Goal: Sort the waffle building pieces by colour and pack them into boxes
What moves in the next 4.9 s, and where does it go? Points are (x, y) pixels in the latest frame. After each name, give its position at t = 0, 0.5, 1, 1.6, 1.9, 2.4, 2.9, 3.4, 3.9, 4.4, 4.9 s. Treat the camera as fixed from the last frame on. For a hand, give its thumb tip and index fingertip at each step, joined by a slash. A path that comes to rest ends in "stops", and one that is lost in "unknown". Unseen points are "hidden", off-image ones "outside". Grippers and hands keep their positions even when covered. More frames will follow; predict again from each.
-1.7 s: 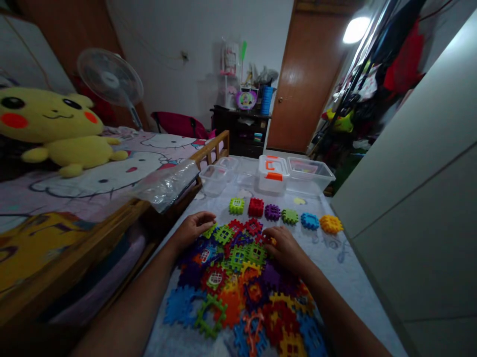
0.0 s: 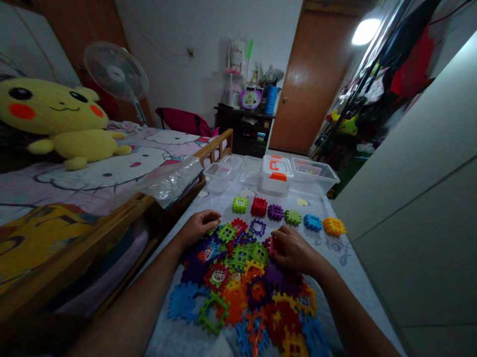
red waffle piece: (271, 245) (269, 246) (279, 241) (277, 243) (278, 242) (280, 243) (263, 203) stops
red waffle piece: (239, 225) (239, 225) (239, 225) (239, 225) (239, 225) (239, 225) (239, 225) (239, 225) (237, 224) (256, 227) (258, 239)
left hand: (221, 223)/(221, 219) (220, 223)/(221, 219) (222, 224)/(221, 219) (222, 223)/(221, 219) (222, 223)/(221, 219) (221, 223)/(220, 219) (220, 223)/(221, 219) (221, 227)/(222, 223) (221, 230)/(223, 229) (215, 216)/(218, 218) (213, 230)/(215, 225)
right hand: (277, 255)/(273, 246) (272, 253)/(269, 246) (280, 252)/(277, 234) (278, 255)/(275, 234) (280, 253)/(276, 238) (279, 253)/(277, 238) (261, 210)/(263, 197) (258, 209)/(259, 197) (239, 228)/(238, 224) (260, 225)/(257, 228) (290, 242)/(288, 243)

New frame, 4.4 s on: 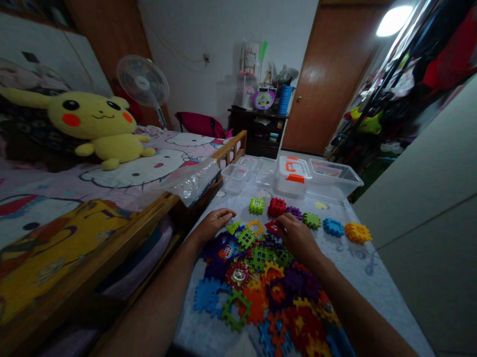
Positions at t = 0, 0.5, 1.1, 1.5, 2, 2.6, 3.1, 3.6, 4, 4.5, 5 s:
red waffle piece: (274, 228) (276, 241) stops
dark purple waffle piece: hidden hidden (214, 244) (211, 240) (214, 223) (220, 225) (220, 225) (220, 225) (220, 225) (219, 227) (235, 208)
dark purple waffle frame piece: hidden hidden (224, 241) (224, 241) (224, 241) (224, 241) (222, 240) (223, 238) (217, 221) (219, 222) (234, 204)
left hand: (235, 216)/(236, 218) (233, 229)/(234, 224) (212, 255)/(221, 236) (210, 244)/(217, 243) (212, 226)/(223, 216) (212, 247)/(227, 231) (212, 251)/(227, 237) (213, 251)/(227, 236) (209, 230)/(217, 217) (214, 234)/(219, 220) (231, 214)/(235, 202)
right hand: (279, 227)/(275, 229) (311, 246)/(308, 247) stops

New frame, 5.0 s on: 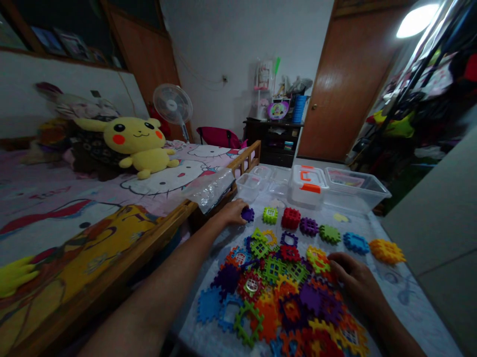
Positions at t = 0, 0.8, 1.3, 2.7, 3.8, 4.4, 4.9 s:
lime green waffle window piece: (259, 248) (259, 248) (259, 248) (259, 248) (255, 248) (272, 244) (272, 244)
left hand: (244, 222)/(248, 211) (246, 222)/(252, 212) (248, 221)/(254, 212) (253, 239)/(257, 239) (248, 254)/(252, 244) (255, 244)/(262, 234) (253, 255)/(259, 239)

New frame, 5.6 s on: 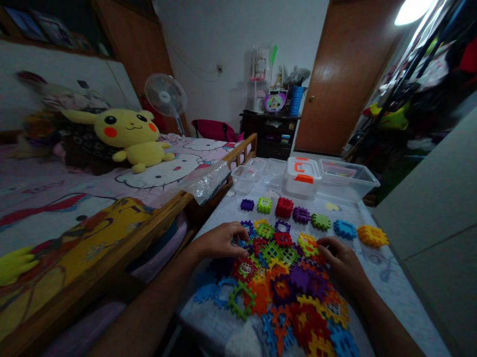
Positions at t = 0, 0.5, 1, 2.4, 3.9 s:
dark purple waffle frame piece: (247, 228) (248, 228) (245, 227) (246, 224) (249, 202)
left hand: (247, 254)/(246, 244) (243, 233)/(246, 234) (246, 232)/(248, 220) (243, 232)/(246, 221) (244, 212)/(249, 203)

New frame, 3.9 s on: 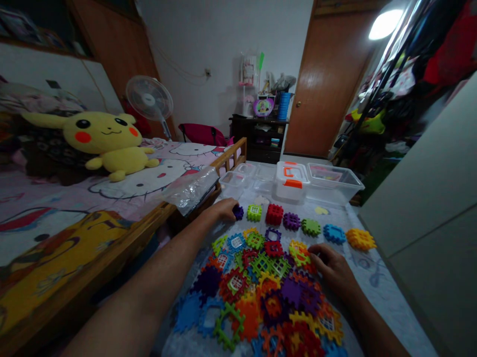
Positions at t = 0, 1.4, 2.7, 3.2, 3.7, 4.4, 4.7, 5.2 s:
purple square frame piece: (273, 235) hidden hidden hidden hidden hidden (266, 246) (257, 245)
left hand: (233, 221)/(239, 211) (273, 247)/(277, 243) (239, 261)/(251, 263) (269, 256)/(271, 244) (290, 252)/(296, 250) (260, 251)/(268, 248) (260, 244)/(266, 243) (238, 242)/(244, 237)

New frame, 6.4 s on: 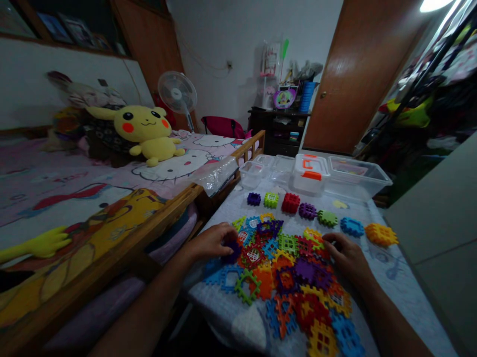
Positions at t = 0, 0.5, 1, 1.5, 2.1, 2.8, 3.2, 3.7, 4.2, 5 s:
solid purple waffle piece: (232, 252) (232, 249) (246, 235) (238, 239) (242, 233) (243, 207) stops
purple waffle window piece: hidden hidden hidden (247, 232) (247, 232) (247, 232) (247, 232) (247, 232) (245, 221) (238, 228)
left hand: (230, 252)/(237, 243) (231, 254)/(235, 246) (243, 233)/(248, 231) (239, 231)/(243, 226) (241, 221)/(240, 219) (236, 213)/(242, 214) (236, 217)/(243, 217) (248, 240)/(251, 227) (242, 223)/(248, 223) (238, 238)/(245, 222)

